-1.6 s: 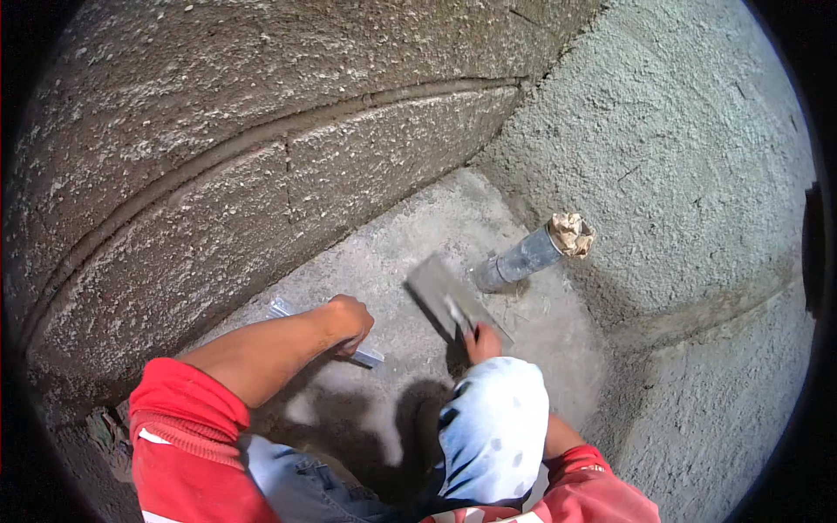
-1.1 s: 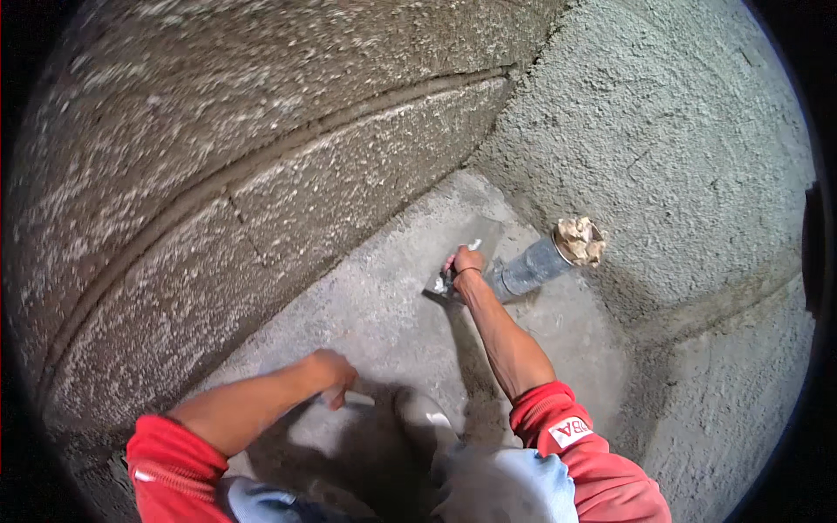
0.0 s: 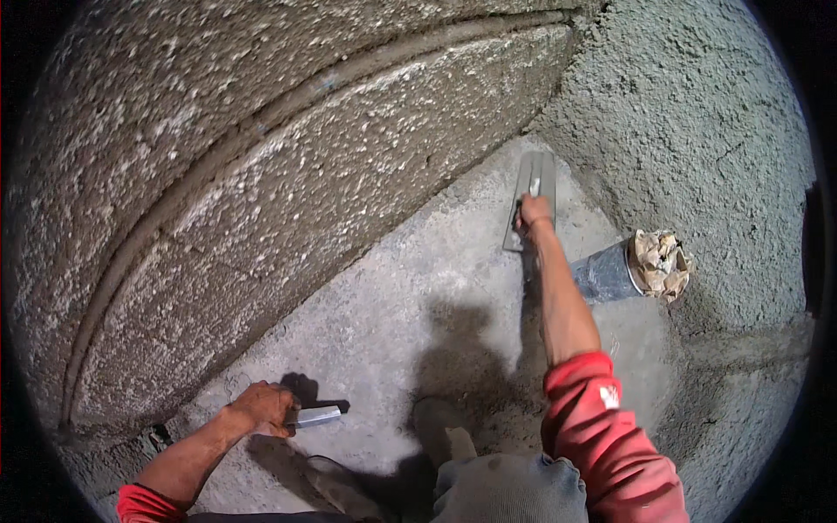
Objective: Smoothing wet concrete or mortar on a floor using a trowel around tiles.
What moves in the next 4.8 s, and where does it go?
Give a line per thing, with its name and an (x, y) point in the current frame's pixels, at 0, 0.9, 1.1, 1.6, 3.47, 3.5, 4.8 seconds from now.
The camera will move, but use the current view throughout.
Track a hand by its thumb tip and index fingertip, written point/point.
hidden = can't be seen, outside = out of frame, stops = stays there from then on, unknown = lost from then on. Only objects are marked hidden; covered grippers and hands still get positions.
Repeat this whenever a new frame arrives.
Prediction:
rectangular steel finishing trowel: (531, 199) (448, 285) (518, 227) (460, 260) (436, 320) (434, 309) (274, 426)
short aluminum straightedge bar: (281, 418) (275, 430) (275, 429) (279, 423) (268, 429) (266, 431) outside
left hand: (285, 436)/(288, 412) (283, 445)/(286, 427) (284, 448)/(280, 424) (285, 440)/(286, 419) (274, 443)/(274, 426) (272, 444)/(273, 427) outside
right hand: (519, 193)/(516, 213) (450, 290)/(463, 289) (501, 228)/(499, 248) (469, 297)/(479, 291) (457, 336)/(456, 333) (456, 330)/(456, 328) (289, 422)/(289, 418)

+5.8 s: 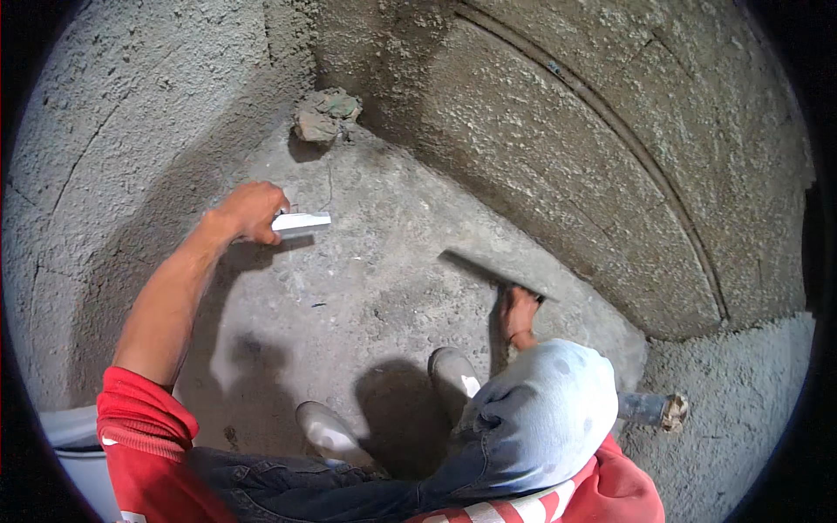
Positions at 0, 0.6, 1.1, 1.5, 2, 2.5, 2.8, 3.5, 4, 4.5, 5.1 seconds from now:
rectangular steel finishing trowel: (504, 273) (521, 282) (451, 218) (443, 237) (537, 335) (586, 346) (561, 308) (455, 174) (393, 171) (325, 167) (267, 207)
short aluminum straightedge bar: (272, 228) (283, 233) (358, 248) (347, 219) (285, 212) (297, 219) (264, 248) (281, 221) (263, 231) (184, 297) (353, 463)
left hand: (271, 240)/(275, 221) (282, 245)/(286, 227) (370, 254)/(359, 235) (356, 227)/(345, 210) (279, 227)/(276, 211) (293, 233)/(292, 217) (267, 258)/(268, 241) (283, 235)/(283, 216) (273, 237)/(268, 224) (197, 303)/(188, 293) (368, 455)/(344, 450)
right hand: (509, 298)/(513, 295) (521, 305)/(526, 306) (467, 235)/(458, 239) (462, 260)/(461, 265) (544, 356)/(547, 352) (580, 359)/(582, 362) (533, 361)/(543, 354) (462, 200)/(470, 195) (402, 199)/(414, 195) (345, 191)/(348, 181) (296, 219)/(294, 206)

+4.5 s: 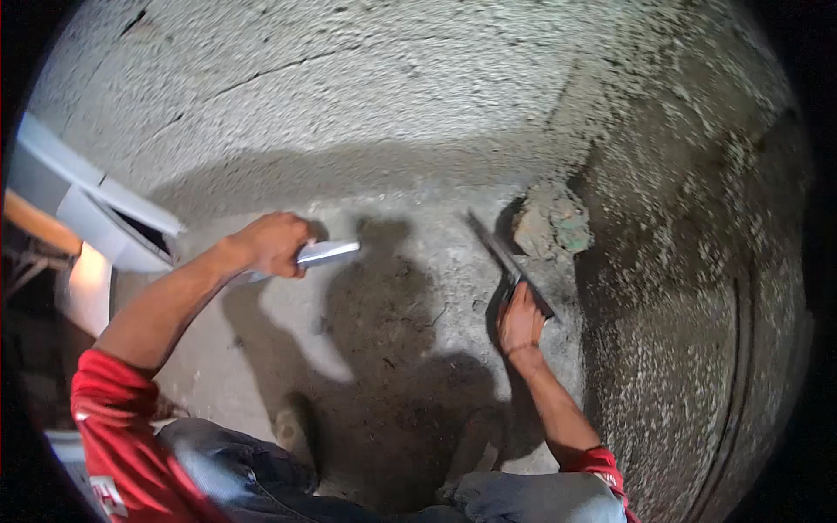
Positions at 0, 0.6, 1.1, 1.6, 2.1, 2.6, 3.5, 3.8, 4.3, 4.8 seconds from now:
rectangular steel finishing trowel: (511, 265) (435, 248) (346, 236) (314, 377) (492, 330) (403, 399) (247, 374) (330, 465) (272, 413) outside
short aluminum straightedge bar: (296, 258) (276, 465) outside outside (212, 483) (259, 483) (246, 506) outside outside hidden
left hand: (300, 274)/(302, 256) (289, 472)/(281, 454) outside outside (222, 495)/(212, 482) (268, 491)/(258, 481) (256, 514)/(247, 503) outside outside unknown
right hand: (505, 303)/(517, 297) (447, 283)/(456, 271) (357, 265)/(365, 254) (338, 389)/(341, 377) (478, 355)/(493, 349) (427, 423)/(440, 410) (271, 393)/(275, 376) (343, 464)/(338, 450) (292, 419)/(285, 405) outside

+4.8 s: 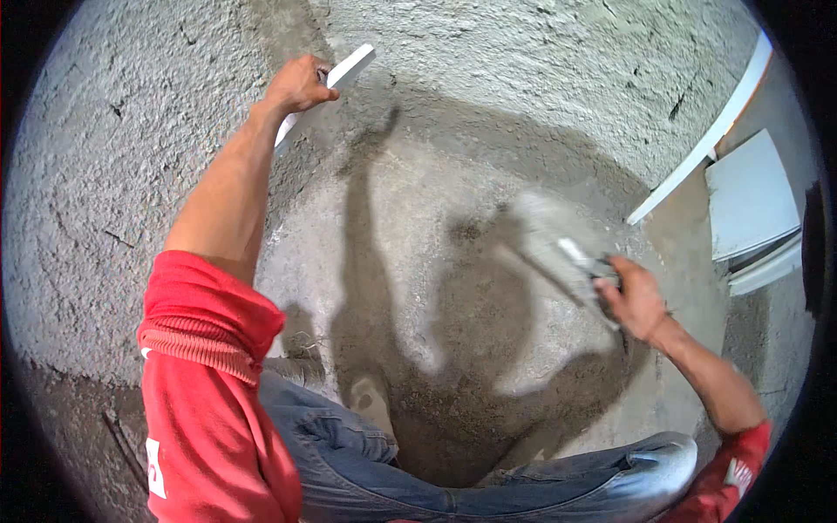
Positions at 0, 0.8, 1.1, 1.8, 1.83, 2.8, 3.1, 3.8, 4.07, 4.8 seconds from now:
rectangular steel finishing trowel: (569, 258) (483, 278) (386, 252) (466, 251) (449, 245) (478, 333) (459, 446) (552, 339) (465, 466) (524, 333)
short aluminum straightedge bar: (318, 89) (423, 138) (398, 139) (397, 141) (398, 142) (397, 147) (420, 138) (424, 142) (435, 143) (437, 145)
left hand: (337, 95)/(330, 80) (430, 146)/(425, 130) (410, 142)/(403, 127) (409, 144)/(400, 129) (411, 144)/(401, 130) (412, 142)/(399, 128) (433, 138)/(425, 128) (437, 141)/(428, 131) (451, 144)/(442, 134) (450, 148)/(439, 132)
right hand: (599, 286)/(609, 261) (492, 284)/(498, 286) (401, 247)/(405, 250) (474, 233)/(476, 239) (456, 227)/(460, 233) (507, 350)/(506, 348) (474, 447)/(478, 441) (563, 356)/(565, 354) (484, 460)/(488, 448) (545, 343)/(545, 338)

